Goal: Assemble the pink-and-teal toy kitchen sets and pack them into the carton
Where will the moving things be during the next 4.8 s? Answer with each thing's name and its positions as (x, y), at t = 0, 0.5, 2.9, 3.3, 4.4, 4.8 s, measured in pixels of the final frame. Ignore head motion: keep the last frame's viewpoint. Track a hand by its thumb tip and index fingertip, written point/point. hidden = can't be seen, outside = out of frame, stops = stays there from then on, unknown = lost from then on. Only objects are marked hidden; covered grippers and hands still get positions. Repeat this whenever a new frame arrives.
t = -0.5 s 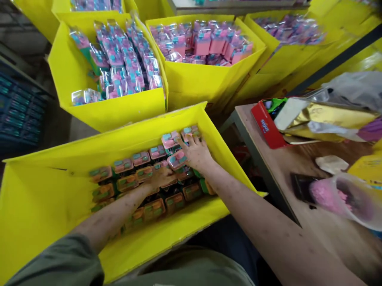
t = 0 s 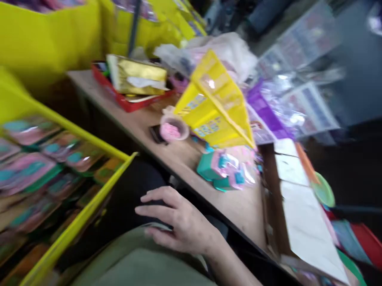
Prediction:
teal toy kitchen base: (223, 184) (235, 194) hidden (63, 203) (111, 167) (149, 181)
pink toy kitchen top with clear cover: (238, 176) (250, 187) (57, 190) (87, 172) (158, 159) (182, 174)
pink-and-teal toy kitchen set: (215, 165) (243, 182) hidden hidden hidden hidden
right hand: (150, 239)/(140, 218) (244, 192)/(255, 180) (86, 197)/(20, 177) (101, 185)/(64, 150) (144, 161)/(143, 139) (173, 176)/(167, 154)

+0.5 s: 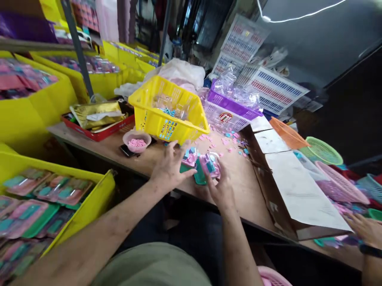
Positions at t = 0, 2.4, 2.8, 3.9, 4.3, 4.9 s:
teal toy kitchen base: (201, 176) hidden (40, 234) (48, 171) (88, 177) (116, 179)
pink toy kitchen top with clear cover: (211, 165) (27, 216) (47, 190) (97, 160) (120, 166) (138, 167)
right hand: (207, 171)/(217, 158) (60, 221)/outside (67, 202)/(27, 178) (74, 161)/(91, 153) (107, 168)/(117, 158) (129, 173)/(145, 147)

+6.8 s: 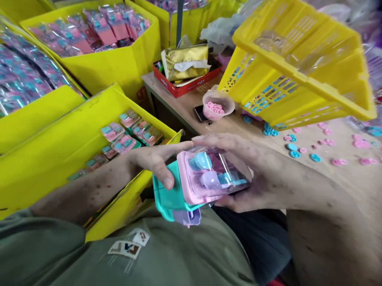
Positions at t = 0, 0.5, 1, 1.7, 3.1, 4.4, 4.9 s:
teal toy kitchen base: (168, 195) (168, 196) (185, 179) (213, 149) (127, 114) hidden hidden
pink toy kitchen top with clear cover: (212, 175) (203, 177) (252, 133) (245, 144) (145, 101) hidden hidden
pink-and-teal toy kitchen set: hidden hidden hidden hidden (149, 160) (149, 160) (160, 159)
left hand: (165, 198)/(211, 161) (169, 186)/(200, 174) unknown
right hand: (212, 206)/(189, 141) (208, 195)/(182, 144) (232, 170)/(227, 96) (216, 157)/(249, 107) (147, 130)/(138, 69) unknown

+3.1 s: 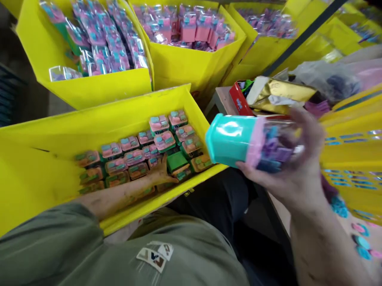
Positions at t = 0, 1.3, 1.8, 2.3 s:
teal toy kitchen base: (230, 141) hidden hidden outside
pink toy kitchen top with clear cover: (275, 145) hidden hidden outside
pink-and-teal toy kitchen set: (178, 165) (178, 165) (202, 177) (275, 216)

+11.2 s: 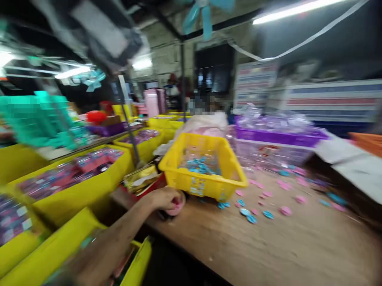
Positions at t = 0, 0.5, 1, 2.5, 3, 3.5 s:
small pink toy plate: hidden (235, 243) (237, 232) (242, 238) stops
left hand: (174, 207)/(178, 207) (171, 207)/(176, 209) (180, 192)/(176, 190) (220, 221)/(223, 222) (223, 221)/(226, 225) (223, 226)/(222, 230)

